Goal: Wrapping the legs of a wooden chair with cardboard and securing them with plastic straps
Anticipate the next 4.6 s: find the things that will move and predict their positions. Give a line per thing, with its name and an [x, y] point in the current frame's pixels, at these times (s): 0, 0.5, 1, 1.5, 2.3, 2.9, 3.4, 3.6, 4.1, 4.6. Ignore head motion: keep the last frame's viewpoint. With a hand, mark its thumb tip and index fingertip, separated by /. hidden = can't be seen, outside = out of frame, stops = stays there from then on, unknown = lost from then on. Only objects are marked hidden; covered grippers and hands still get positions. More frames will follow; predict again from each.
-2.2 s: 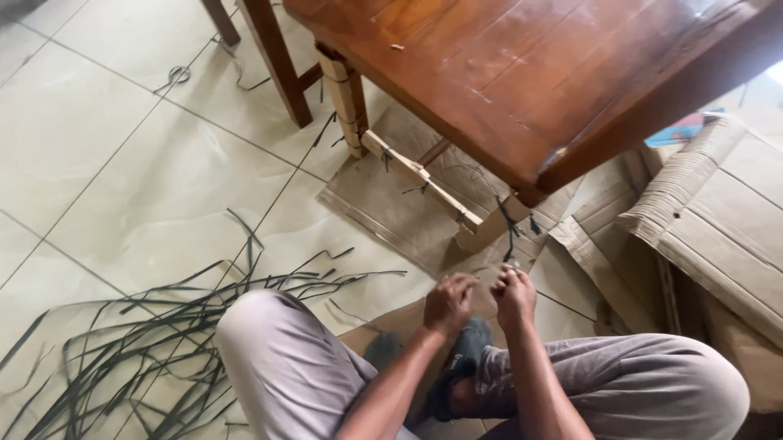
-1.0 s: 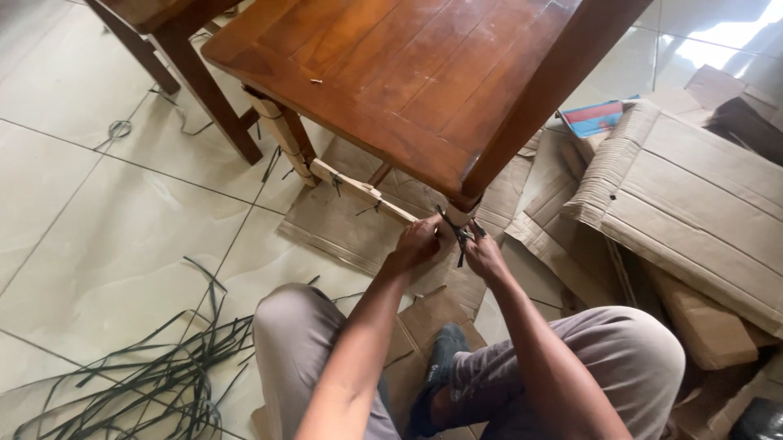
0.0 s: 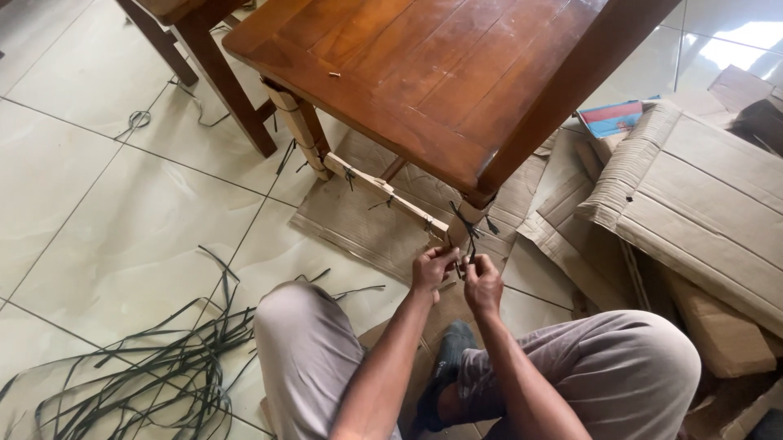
short black plastic strap: [459, 265] [457, 262] [459, 262] [457, 254] [453, 257] [452, 253] stops
left hand: [458, 251]/[452, 252] [460, 251]/[456, 252] [460, 256]/[455, 251] [455, 263]/[452, 254] [443, 259]/[444, 255] [446, 255]/[445, 251] [448, 252]/[446, 249] [450, 249]/[449, 245] [446, 241]/[447, 243] [449, 247]/[446, 243]
right hand: [467, 259]/[465, 261] [453, 271]/[451, 271] [450, 271]/[460, 263] [464, 264]/[462, 255] [453, 269]/[446, 258] [463, 265]/[452, 254] [455, 256]/[455, 252] [454, 254]/[457, 252] [460, 253]/[461, 250] [457, 253]/[455, 253]

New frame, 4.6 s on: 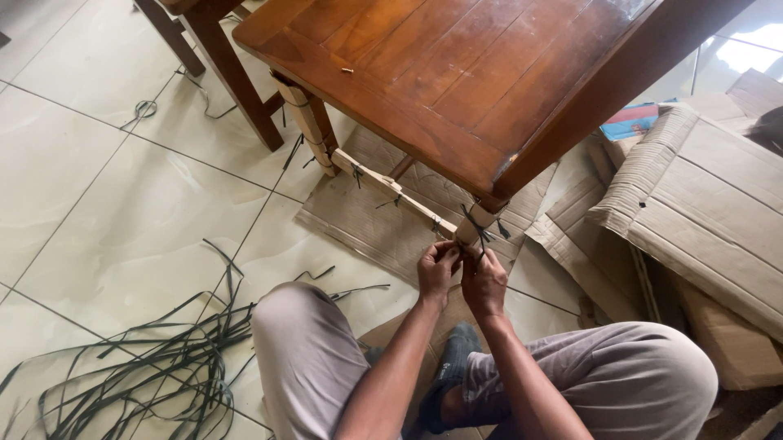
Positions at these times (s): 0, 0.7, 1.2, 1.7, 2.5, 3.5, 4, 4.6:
left hand: [457, 248]/[454, 244] [461, 256]/[460, 256] [450, 244]/[448, 244] [461, 255]/[458, 254] [466, 261]/[474, 253] [466, 261]/[467, 259] [460, 247]/[458, 244] [466, 247]/[461, 247]
right hand: [465, 254]/[463, 254] [465, 257]/[463, 251] [475, 254]/[476, 254] [478, 246]/[479, 249] [477, 250]/[480, 250] [473, 259]/[475, 244] stops

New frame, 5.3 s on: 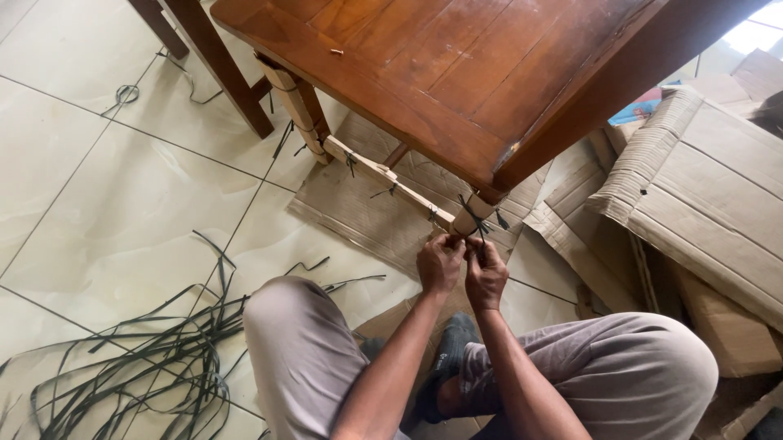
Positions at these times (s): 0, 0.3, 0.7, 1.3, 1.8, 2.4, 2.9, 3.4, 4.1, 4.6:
right hand: [472, 247]/[470, 239] [468, 247]/[463, 241] [469, 244]/[466, 247] [464, 245]/[464, 242] [467, 247]/[467, 241] [471, 244]/[479, 237] [472, 250]/[483, 245] [470, 253]/[482, 247] [468, 259]/[478, 253] [463, 272]/[468, 265]

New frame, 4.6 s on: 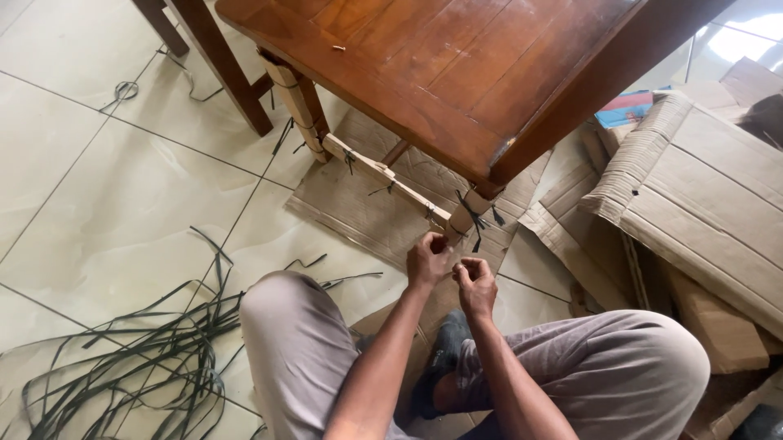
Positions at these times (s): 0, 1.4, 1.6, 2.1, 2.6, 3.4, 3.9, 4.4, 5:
short black plastic strap: [455, 242] [458, 226] stops
thin black plastic strap: [355, 276] [355, 276] [355, 276] [355, 276] [346, 274] [414, 263] [425, 252] [475, 243] [460, 243]
left hand: [452, 248]/[445, 239] [362, 296]/[359, 277] [368, 295]/[363, 277] [380, 285]/[382, 276] [356, 294]/[353, 283] [413, 256]/[416, 243] [385, 247]/[385, 236] [443, 248]/[435, 242] [449, 233]/[441, 240]
right hand: [458, 267]/[463, 261] [409, 306]/[409, 299] [408, 306]/[407, 300] [410, 306]/[408, 299] [412, 304]/[410, 297] [399, 281]/[402, 262] [434, 259]/[433, 263] [519, 261]/[518, 260] [465, 226]/[463, 219]

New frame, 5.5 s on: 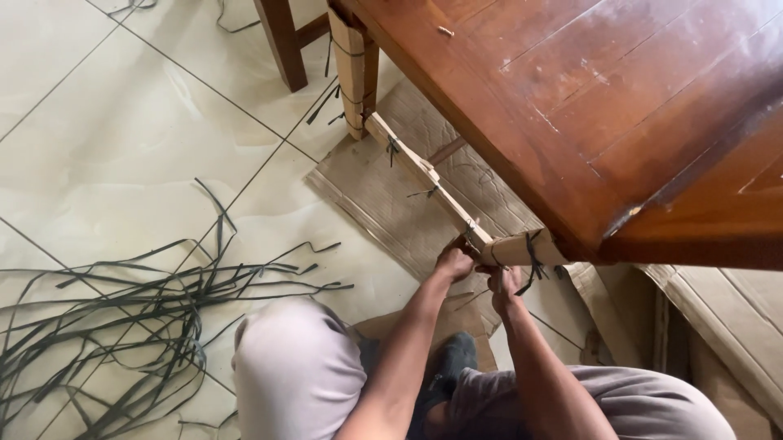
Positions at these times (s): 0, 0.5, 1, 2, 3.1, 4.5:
left hand: [468, 255]/[473, 247] [470, 252]/[472, 250] [467, 266]/[459, 269] [473, 287]/[468, 282] [471, 286]/[471, 277] [470, 275]/[461, 279]
right hand: [486, 267]/[492, 250] [496, 256]/[493, 248] [501, 276]/[499, 272] [490, 299]/[485, 292] [478, 287]/[480, 280] [483, 288]/[484, 285]

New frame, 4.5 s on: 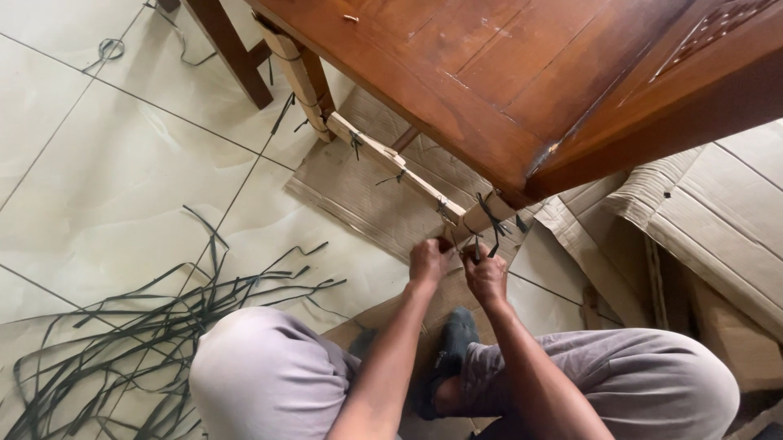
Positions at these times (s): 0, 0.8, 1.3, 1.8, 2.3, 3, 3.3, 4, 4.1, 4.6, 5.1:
right hand: [464, 255]/[465, 253] [486, 245]/[486, 246] [468, 248]/[464, 239] [460, 246]/[460, 243] [460, 247]/[461, 247] [464, 246]/[467, 241] [463, 247]/[462, 244] [460, 244]/[460, 244] [460, 243]/[459, 241] [463, 248]/[462, 242] [474, 250]/[476, 252]

